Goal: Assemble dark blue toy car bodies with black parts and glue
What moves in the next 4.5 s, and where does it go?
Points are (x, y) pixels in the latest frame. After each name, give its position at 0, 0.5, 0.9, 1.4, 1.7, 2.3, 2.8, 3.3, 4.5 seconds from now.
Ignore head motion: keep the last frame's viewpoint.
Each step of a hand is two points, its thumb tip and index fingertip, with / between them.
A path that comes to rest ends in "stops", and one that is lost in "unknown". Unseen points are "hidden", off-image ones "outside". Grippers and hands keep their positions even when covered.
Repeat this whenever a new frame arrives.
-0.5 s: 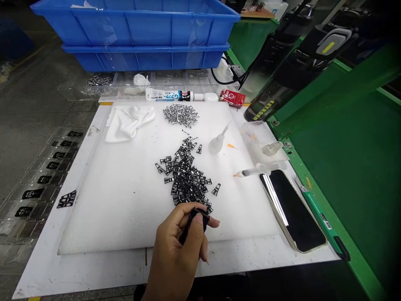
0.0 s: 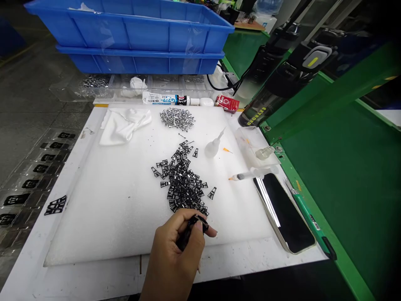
dark blue toy car body: (191, 231) (189, 231) (190, 233) (191, 231) (191, 230) (199, 237) (198, 236) stops
small silver trim piece: (202, 220) (199, 220) (202, 222) (202, 221) (202, 222) (208, 229) (207, 226) stops
translucent glue squeeze bottle: (212, 148) (212, 148) (212, 148) (212, 148) (212, 148) (285, 221) (250, 222) (248, 223) (260, 228)
left hand: (205, 215)/(209, 226) (204, 216)/(206, 223) (206, 219)/(207, 229) (206, 218)/(209, 228) (204, 217)/(208, 223) (209, 228)/(216, 239) (212, 224)/(216, 233) (211, 224)/(216, 235) (209, 225)/(214, 235)

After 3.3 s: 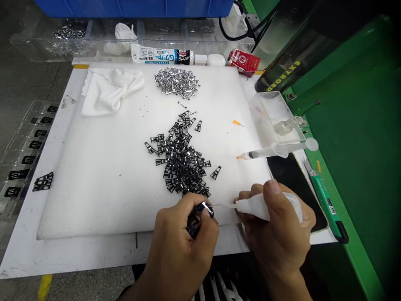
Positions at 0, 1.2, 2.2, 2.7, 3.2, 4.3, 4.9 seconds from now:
translucent glue squeeze bottle: (259, 207) (274, 213) (240, 172) stops
thin metal needle rod: (310, 109) (310, 109) (305, 115) (279, 152) (242, 205) (240, 210) (288, 150)
left hand: (214, 207)/(218, 218) (211, 207)/(216, 217) (209, 208)/(213, 215) (210, 208)/(213, 214) (211, 206)/(215, 212) (212, 207)/(214, 210) (212, 206)/(215, 216)
right hand: (258, 188)/(268, 217) (282, 186)/(288, 223) (324, 119)/(327, 101) unknown

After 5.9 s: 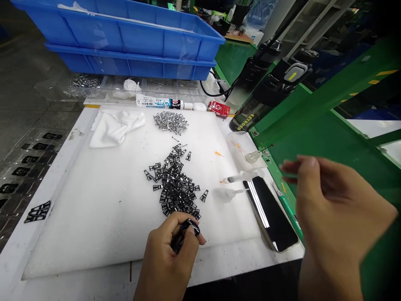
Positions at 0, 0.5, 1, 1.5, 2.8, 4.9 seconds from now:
dark blue toy car body: (184, 234) (171, 230) (179, 231) (185, 238) (183, 235) (182, 232)
syringe with orange tip: (243, 176) (243, 176) (248, 197) (257, 235) (238, 232) (254, 247)
left hand: (196, 221)/(201, 235) (166, 213)/(180, 196) (167, 222)/(171, 196) (176, 227)/(184, 205) (175, 222)/(184, 201) (177, 220)/(184, 198)
right hand: (289, 164)/(283, 160) (235, 204)/(239, 190) unknown

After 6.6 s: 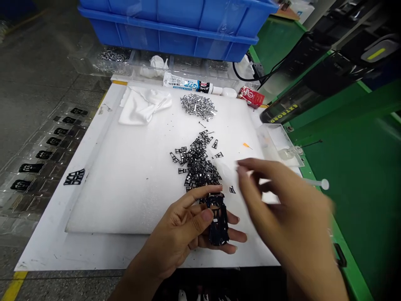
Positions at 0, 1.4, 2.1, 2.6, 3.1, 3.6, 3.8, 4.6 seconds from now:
dark blue toy car body: (217, 220) (216, 219) (213, 214) (215, 212) (217, 211) (214, 210) (215, 211) (219, 216)
small black plastic frame part: (232, 190) (230, 187) (263, 209) (245, 222) (234, 217) (221, 222) hidden hidden
left hand: (214, 208)/(222, 191) (207, 207)/(217, 188) (206, 203)/(213, 182) (206, 202)/(212, 182) (206, 202)/(212, 181) (206, 200)/(210, 180) (207, 200)/(210, 180) (211, 215)/(204, 194)
right hand: (240, 180)/(235, 170) (235, 194)/(231, 182) (268, 217)/(263, 200) (254, 234)/(252, 206) (244, 233)/(245, 220) (233, 233)/(228, 225) (235, 232)/(229, 217) (241, 235)/(238, 206)

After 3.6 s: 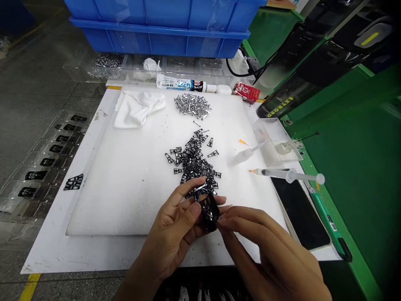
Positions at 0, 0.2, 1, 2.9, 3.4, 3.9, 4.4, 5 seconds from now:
dark blue toy car body: (207, 208) (208, 208) (212, 213) (215, 232) hidden hidden hidden hidden
pile of black plastic parts: (194, 159) (194, 159) (194, 159) (194, 159) (202, 180) (202, 181) (197, 183) (171, 163)
left hand: (199, 198)/(204, 178) (200, 198)/(204, 178) (203, 213)/(196, 192) (206, 235)/(213, 214) (208, 146)/(210, 133) (212, 148)/(213, 140) (202, 163)/(212, 157) (165, 133)/(180, 123)
right hand: (227, 230)/(221, 222) (230, 229)/(222, 214) (234, 232)/(230, 203) (236, 242)/(235, 240) unknown

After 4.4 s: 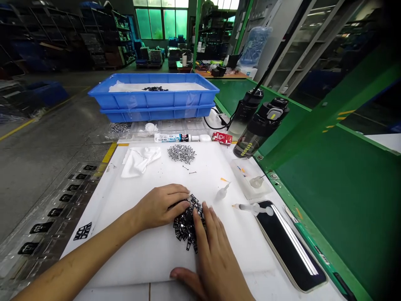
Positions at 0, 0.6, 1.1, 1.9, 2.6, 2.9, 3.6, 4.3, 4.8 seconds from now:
pile of black plastic parts: (187, 222) (165, 205) (158, 205) (152, 208) stops
dark blue toy car body: (28, 248) (28, 248) (28, 248) (28, 248) (25, 245) (51, 246) (183, 254) (197, 249) (191, 242)
small silver trim piece: (185, 168) (185, 168) (185, 168) (185, 168) (185, 168) (186, 178) (189, 230) (195, 228) (191, 225)
left hand: (187, 204)/(196, 198) (158, 184)/(170, 173) (138, 177)/(151, 174) outside (41, 238)/(35, 240) unknown
right hand: (174, 265)/(197, 212) (158, 210)/(163, 188) (151, 211)/(154, 189) (157, 227)/(161, 192) unknown

